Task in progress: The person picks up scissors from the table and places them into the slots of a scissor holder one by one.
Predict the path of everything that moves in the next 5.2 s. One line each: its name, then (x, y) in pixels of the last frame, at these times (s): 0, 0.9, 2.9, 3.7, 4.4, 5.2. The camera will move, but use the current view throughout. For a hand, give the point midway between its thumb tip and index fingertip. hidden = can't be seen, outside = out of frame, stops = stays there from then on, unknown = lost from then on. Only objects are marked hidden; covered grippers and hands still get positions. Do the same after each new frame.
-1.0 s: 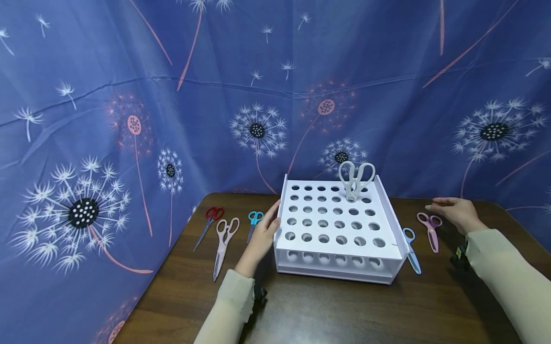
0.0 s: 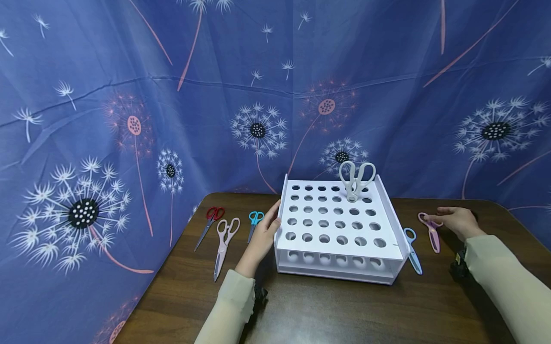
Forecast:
pink craft scissors: (432, 228) (431, 229) hidden (427, 212) (427, 209) (430, 194)

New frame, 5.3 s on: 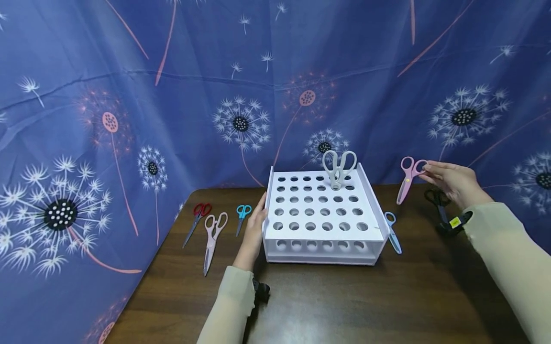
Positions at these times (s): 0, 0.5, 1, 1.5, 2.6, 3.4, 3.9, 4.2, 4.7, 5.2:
pink craft scissors: (409, 177) (416, 170) (416, 159) (404, 154) (377, 154) (366, 166) (362, 174) (361, 177) (359, 180) (358, 185)
right hand: (432, 166) (441, 158) (443, 144) (433, 137) (404, 138) (391, 153) (386, 160) (384, 163) (381, 166) (379, 172)

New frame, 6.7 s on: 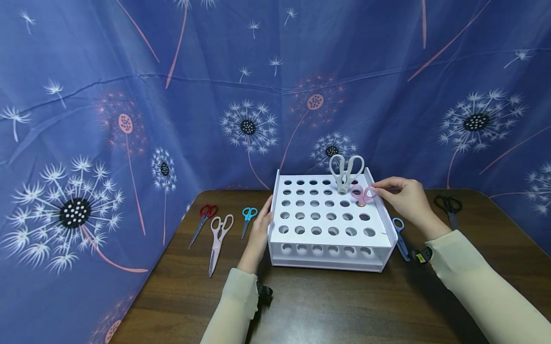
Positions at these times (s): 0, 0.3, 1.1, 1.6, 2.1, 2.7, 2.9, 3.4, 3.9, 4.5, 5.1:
right hand: (381, 188) (380, 190) (380, 194) (380, 194) (381, 193) (389, 190) (393, 189) (404, 190) (415, 187) (425, 184) (434, 183)

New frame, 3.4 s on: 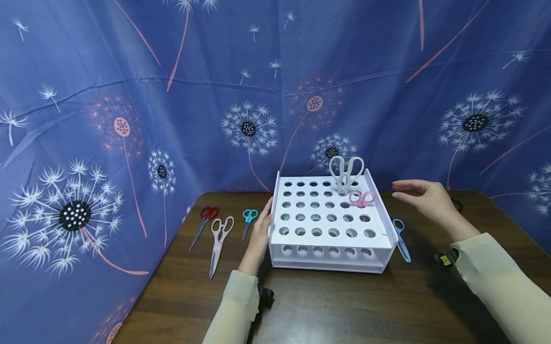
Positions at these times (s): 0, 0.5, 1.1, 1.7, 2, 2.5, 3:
right hand: (402, 189) (413, 187) (424, 184) (432, 183) (435, 184) (444, 186) (453, 192)

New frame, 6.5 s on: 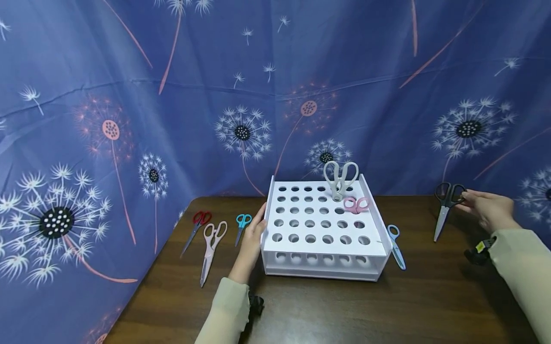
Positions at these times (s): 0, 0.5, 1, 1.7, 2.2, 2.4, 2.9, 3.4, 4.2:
black-handled scissors: hidden hidden (431, 180) (422, 160) (418, 154) (413, 151) (397, 150) (374, 152) (337, 165)

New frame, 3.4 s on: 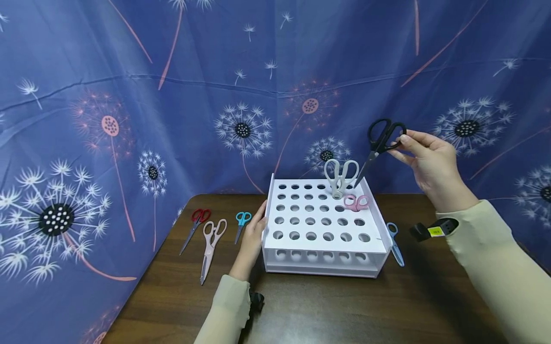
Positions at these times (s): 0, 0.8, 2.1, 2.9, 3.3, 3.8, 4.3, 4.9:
black-handled scissors: (376, 151) (339, 164) (316, 181) (312, 191) (310, 195) (310, 199) stops
right hand: (408, 133) (368, 143) (337, 166) (332, 177) (328, 183) (329, 187) stops

